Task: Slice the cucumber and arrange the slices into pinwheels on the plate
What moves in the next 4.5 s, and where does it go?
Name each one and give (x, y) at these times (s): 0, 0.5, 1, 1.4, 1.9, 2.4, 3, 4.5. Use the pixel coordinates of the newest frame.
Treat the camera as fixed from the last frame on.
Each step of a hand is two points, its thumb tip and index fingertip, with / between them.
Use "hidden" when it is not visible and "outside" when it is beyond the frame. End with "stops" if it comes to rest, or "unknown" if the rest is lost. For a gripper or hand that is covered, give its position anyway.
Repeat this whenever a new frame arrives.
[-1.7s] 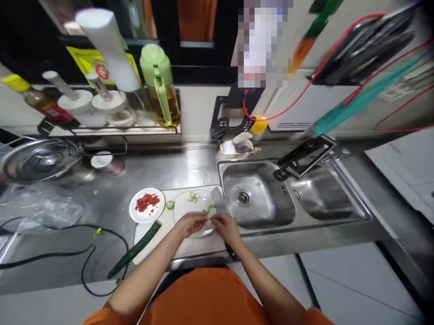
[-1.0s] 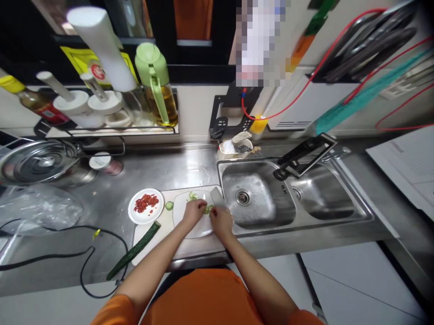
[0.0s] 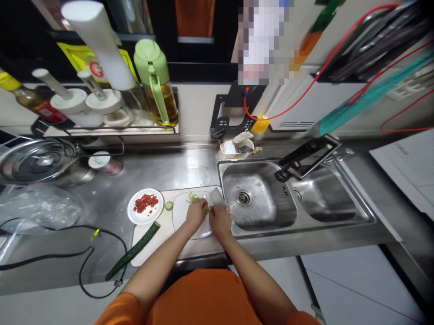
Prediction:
thin cucumber slice: (168, 206) (168, 206) (168, 206) (168, 206) (168, 206) (169, 206) (169, 207) (193, 230)
left hand: (205, 205)/(207, 206) (205, 205)/(206, 208) (205, 206)/(206, 208) (204, 206)/(206, 208) (168, 206)/(170, 202) (165, 205)/(167, 204) (168, 210)/(169, 210) (190, 233)/(194, 230)
right hand: (212, 210)/(212, 211) (212, 210)/(212, 213) (212, 210)/(212, 212) (213, 211)/(213, 213) (209, 220)/(208, 222) (204, 224)/(204, 227) (202, 226)/(199, 227) (200, 230)/(198, 231)

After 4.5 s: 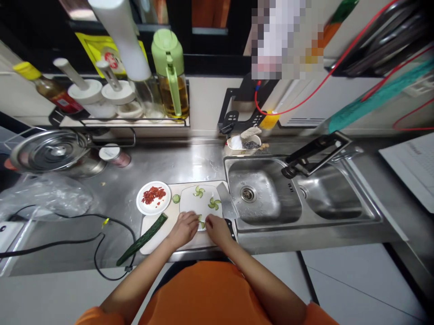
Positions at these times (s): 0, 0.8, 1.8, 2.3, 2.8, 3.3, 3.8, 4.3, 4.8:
thin cucumber slice: (176, 198) (176, 198) (176, 198) (177, 198) (176, 198) (182, 202) (196, 211) (198, 214) (200, 219)
left hand: (198, 225)/(202, 222) (198, 228)/(203, 221) (178, 206)/(180, 199) (174, 198)/(175, 196) (175, 197)/(175, 195) (182, 202)/(178, 203) (193, 205)/(194, 210) (195, 213)/(194, 211) (196, 223)/(196, 222)
right hand: (207, 223)/(205, 223) (208, 236)/(201, 228) (209, 231)/(203, 225) (209, 231)/(203, 225) (208, 230)/(203, 225) (205, 219)/(201, 217) (198, 207)/(198, 209) (201, 210)/(200, 212) (205, 218)/(204, 220)

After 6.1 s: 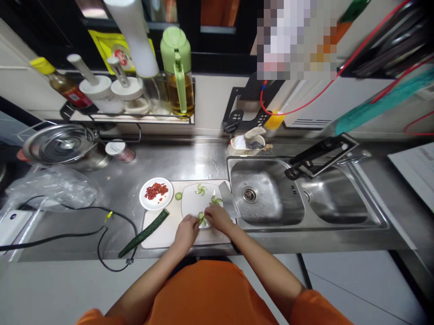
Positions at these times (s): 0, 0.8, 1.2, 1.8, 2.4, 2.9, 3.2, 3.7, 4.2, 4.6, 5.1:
thin cucumber slice: (178, 196) (178, 196) (178, 196) (178, 196) (178, 196) (178, 196) (179, 195) (179, 197) (186, 201) (189, 203) (188, 205)
left hand: (197, 222)/(200, 224) (197, 224)/(202, 224) (193, 221)/(197, 220) (197, 222)/(200, 224) (196, 222)/(200, 224) (175, 196)/(176, 195) (176, 195)/(176, 194) (175, 198)/(174, 198) (184, 196)/(183, 199) (186, 201)/(187, 200) (184, 206)/(184, 206)
right hand: (207, 214)/(206, 217) (207, 214)/(206, 217) (208, 215)/(207, 218) (204, 214)/(205, 216) (206, 214)/(206, 216) (207, 215)/(207, 217) (207, 215)/(207, 218) (202, 209)/(201, 210) (190, 198)/(189, 199) (191, 199)/(190, 201) (194, 201)/(192, 202)

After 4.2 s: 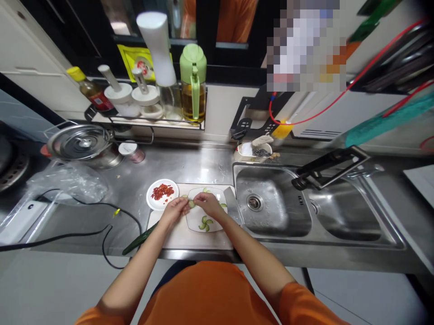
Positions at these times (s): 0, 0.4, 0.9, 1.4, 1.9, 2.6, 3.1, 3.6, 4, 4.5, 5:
thin cucumber slice: hidden (184, 198) (184, 198) (184, 198) (184, 198) (184, 198) (184, 196) (188, 197) (192, 198) (195, 201) (193, 205)
left hand: (190, 199)/(189, 202) (191, 204)/(192, 203) (189, 209)/(189, 208) (188, 210)/(189, 209) (188, 209)/(190, 208) (183, 202)/(185, 199) (183, 196)/(184, 196) unknown
right hand: (195, 201)/(194, 202) (197, 202)/(196, 204) (198, 205)/(196, 206) (197, 203)/(196, 206) (197, 209)/(196, 209) (200, 208)/(198, 209) (203, 213)/(201, 213) (201, 209)/(198, 208) (196, 199)/(193, 200) (197, 200)/(195, 202) (196, 206)/(194, 207)

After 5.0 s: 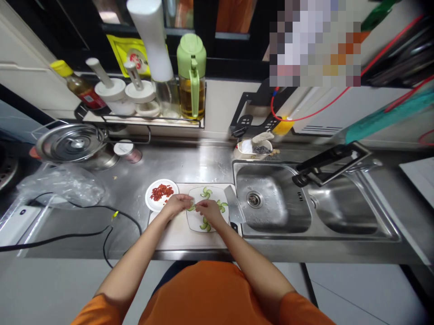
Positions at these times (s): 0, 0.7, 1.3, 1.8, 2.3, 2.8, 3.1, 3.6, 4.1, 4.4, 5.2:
small red chili piece: hidden hidden hidden hidden hidden hidden hidden (165, 200) (169, 200) (193, 208) (194, 207)
left hand: (193, 204)/(193, 200) (191, 204)/(192, 204) (190, 203)/(193, 206) (190, 203)/(193, 204) (191, 202)/(192, 206) (184, 199)/(186, 200) (159, 199)/(160, 199) (165, 201)/(166, 203) (169, 200)/(169, 202) (191, 209)/(192, 210) (192, 209)/(192, 210)
right hand: (197, 206)/(195, 207) (198, 211)/(197, 213) (198, 210)/(197, 214) (199, 209)/(199, 210) (198, 209)/(199, 210) (200, 212)/(200, 214) (213, 216)/(213, 219) (215, 221)/(214, 225) (212, 219)/(211, 223) (207, 217)/(207, 220) (199, 208)/(194, 208)

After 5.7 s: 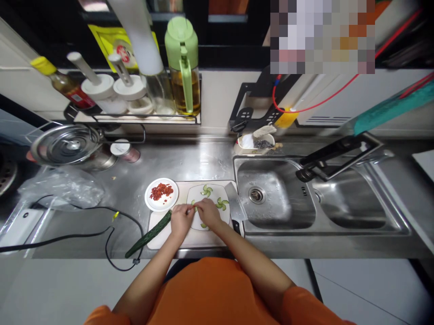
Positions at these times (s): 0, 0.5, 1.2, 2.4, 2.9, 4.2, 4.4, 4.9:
small red chili piece: hidden hidden (164, 202) (208, 190) stops
left hand: (193, 208)/(193, 209) (194, 208)/(192, 208) (165, 201)/(164, 202) (206, 191)/(207, 192) stops
right hand: (199, 206)/(194, 207) (199, 206)/(195, 206) (206, 209)/(201, 207) (212, 191)/(209, 192) stops

